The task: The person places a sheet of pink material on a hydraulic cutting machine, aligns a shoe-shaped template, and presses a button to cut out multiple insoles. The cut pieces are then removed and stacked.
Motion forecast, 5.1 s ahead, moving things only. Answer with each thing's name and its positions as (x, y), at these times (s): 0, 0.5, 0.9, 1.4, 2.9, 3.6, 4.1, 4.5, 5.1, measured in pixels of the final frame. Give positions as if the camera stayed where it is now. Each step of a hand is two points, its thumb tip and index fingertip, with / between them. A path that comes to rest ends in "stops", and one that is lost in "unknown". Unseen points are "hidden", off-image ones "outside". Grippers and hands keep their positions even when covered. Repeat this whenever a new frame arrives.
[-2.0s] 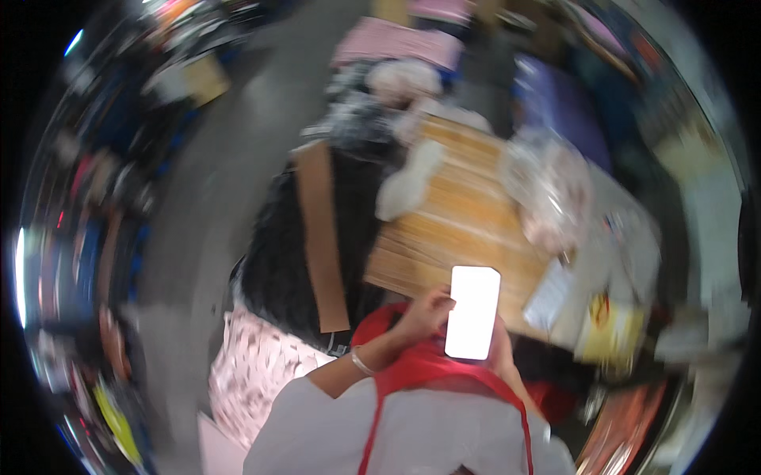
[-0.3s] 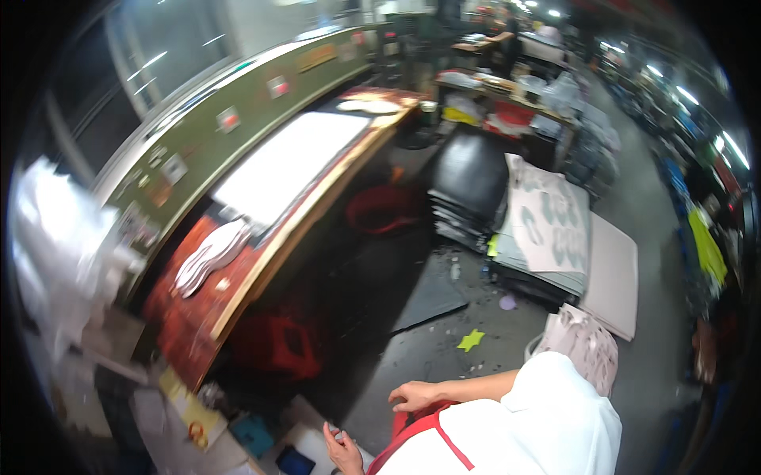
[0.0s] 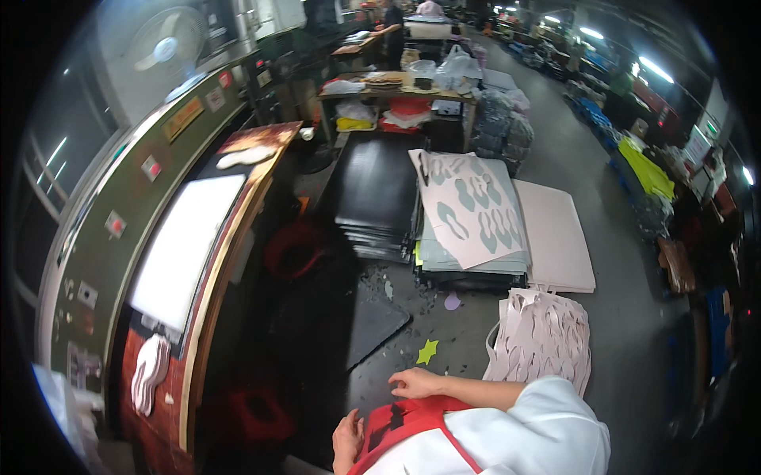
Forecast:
pink material sheet: (554, 235) (554, 235) (554, 235) (554, 235) (559, 245) (583, 185) (581, 214) (578, 216) (400, 332)
left hand: (362, 420)/(357, 411) (376, 342)/(376, 330) (457, 300)/(460, 292) (511, 286)/(511, 284) (529, 263)/(528, 267) (566, 197)/(555, 198) (578, 185)/(571, 185) (537, 278)/(528, 270) outside/(157, 464)
right hand: (392, 394)/(390, 383) (425, 356)/(427, 348) (474, 328)/(476, 325) (520, 345)/(524, 348) (496, 268)/(497, 267) (521, 329)/(517, 336) (585, 239)/(587, 227) (552, 267)/(530, 252) (431, 365)/(428, 371)

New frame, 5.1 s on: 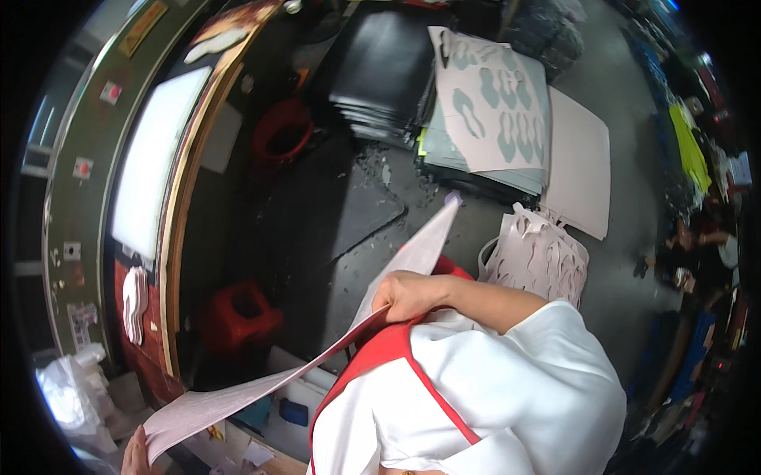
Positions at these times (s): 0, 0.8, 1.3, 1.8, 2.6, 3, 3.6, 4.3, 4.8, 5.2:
pink material sheet: (315, 362) (96, 103) (172, 172) (146, 183) (164, 166) (151, 170) (154, 179) (158, 171) (165, 169) (154, 165)
shoe-shaped cutting die: (216, 44) (216, 44) (216, 44) (216, 44) (216, 44) (216, 44) (157, 111) (153, 189) (153, 217) (151, 211)
red wooden sliding press table: (178, 190) (178, 190) (178, 190) (178, 190) (178, 190) (178, 190) (178, 190) (178, 190) (178, 190) (133, 209)
right hand: (394, 318)/(390, 321) (212, 158)/(230, 165) (255, 88)/(254, 87) (183, 65)/(187, 59) (197, 82)/(195, 74) (244, 55)/(238, 42) (191, 97)/(180, 83) (171, 186)/(148, 176) (156, 229)/(136, 213) (138, 144)/(137, 125)

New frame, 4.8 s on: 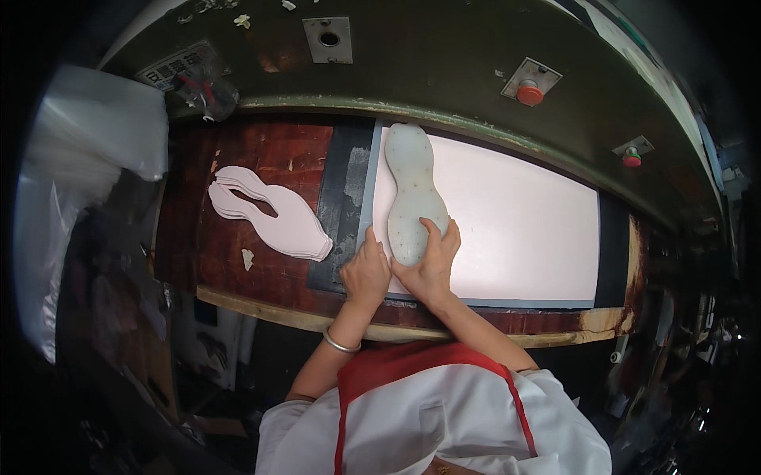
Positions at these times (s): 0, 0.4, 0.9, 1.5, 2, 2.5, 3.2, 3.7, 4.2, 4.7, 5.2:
pink material sheet: (485, 220) (493, 193) (489, 176) stops
shoe-shaped cutting die: (414, 196) (421, 164) stops
stack of pink cut pieces: (271, 214) (271, 214) (271, 214) (271, 214) (272, 182) (238, 194) (238, 272) (207, 467) outside (123, 420) (124, 395)
red wooden sliding press table: (422, 243) (433, 213) (456, 168) (442, 183) (230, 210) stops
left hand: (380, 246)/(368, 225) (389, 181)/(378, 160) (401, 153)/(397, 153) (399, 198)/(395, 197) (283, 194)/(289, 205) (261, 213)/(221, 217) (272, 276)/(238, 261) (254, 440)/(202, 456) (251, 468)/outside (167, 389)/(139, 391) (155, 387)/(151, 377)
right hand: (398, 255)/(427, 216) (534, 173)/(563, 161) (623, 140)/(649, 159) (549, 227)/(550, 224) (482, 194)/(483, 179) (473, 216)/(473, 204) (430, 212)/(430, 185) (267, 377)/(231, 340) (233, 464)/(188, 434) (152, 383)/(138, 355) (167, 323)/(158, 299)

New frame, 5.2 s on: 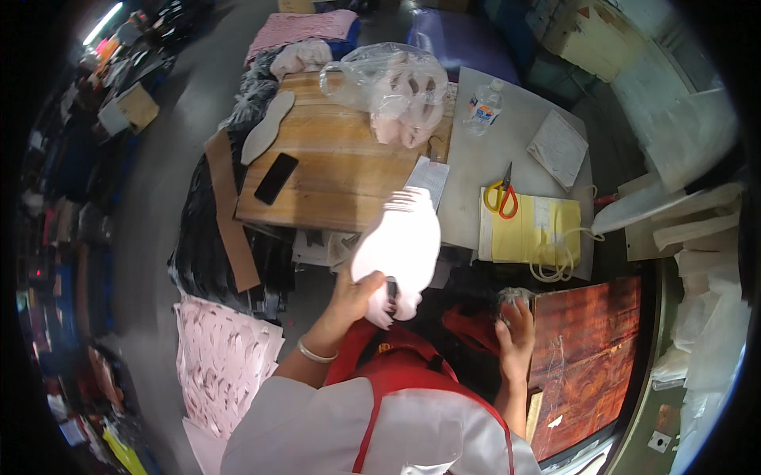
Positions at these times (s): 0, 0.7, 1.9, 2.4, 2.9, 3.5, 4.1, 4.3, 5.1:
pink material sheet: outside outside outside outside outside (523, 466) (514, 434) stops
shoe-shaped cutting die: (557, 447) (557, 447) (557, 447) (565, 439) outside outside outside outside outside
stack of pink cut pieces: (397, 253) (359, 188) hidden hidden (533, 427) stops
red wooden sliding press table: (583, 374) (583, 374) (583, 374) (583, 374) (583, 374) (527, 469) (544, 466) outside outside
left hand: (383, 273)/(377, 236) (345, 165)/(348, 184) (567, 433)/(576, 431) (557, 455)/(559, 442) (542, 460)/(557, 457) (576, 449)/(589, 447) (587, 453)/(587, 452) (585, 452)/(585, 450) outside
right hand: (497, 323)/(517, 299) (440, 367)/(454, 356) outside (532, 469)/(558, 474) outside outside outside outside outside

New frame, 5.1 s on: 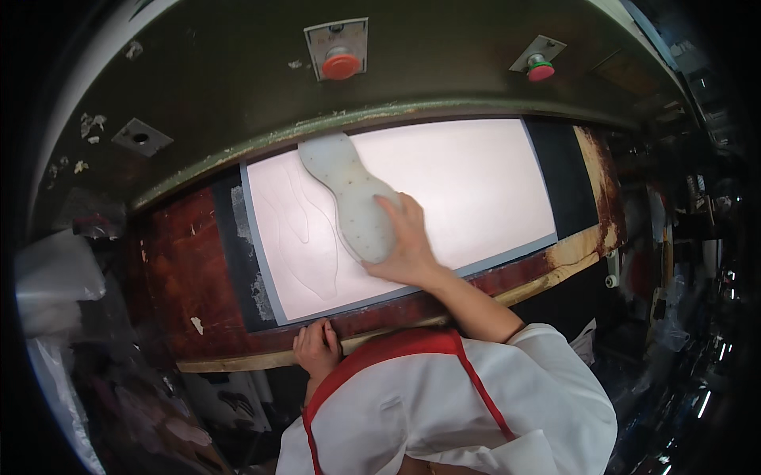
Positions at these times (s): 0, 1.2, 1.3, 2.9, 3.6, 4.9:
pink material sheet: (410, 196) (410, 196) (410, 196) (410, 196) (410, 196) (362, 166)
shoe-shaped cutting die: (351, 196) (420, 127) (420, 127) (445, 153) (416, 85) (430, 116)
red wooden sliding press table: (386, 249) (370, 191) (368, 187) (367, 245) (343, 162) (366, 204)
left hand: (327, 325)/(326, 323) (294, 220)/(293, 218) (291, 210)/(290, 209) (313, 326)/(311, 325) (254, 198)/(255, 199) (226, 251)/(228, 261)
right hand: (370, 257)/(381, 192) (512, 71)/(572, 81) (512, 83)/(568, 88) (453, 218)/(483, 163) (444, 37)/(509, 32) (444, 191)/(472, 144)

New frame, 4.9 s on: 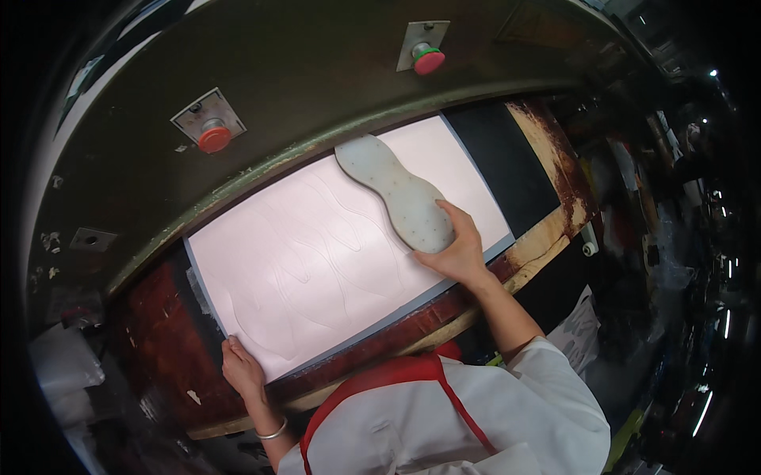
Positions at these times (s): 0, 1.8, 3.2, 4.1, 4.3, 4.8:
pink material sheet: (339, 243) (288, 197) (351, 221) (450, 175) (451, 172) (406, 203)
shoe-shaped cutting die: (396, 192) hidden (528, 155) (538, 189) stops
red wooden sliding press table: (351, 279) (267, 247) (514, 191) stops
left hand: (233, 338)/(236, 344) (276, 247)/(272, 247) (256, 358)/(255, 363) (469, 221)/(468, 202) (476, 217)/(475, 202) (266, 150)/(263, 134)
right hand: (421, 252)/(441, 200) (400, 186)/(405, 175) (526, 196)/(548, 167) (465, 219)/(446, 212) (464, 222)/(443, 223) (457, 234)/(447, 240)

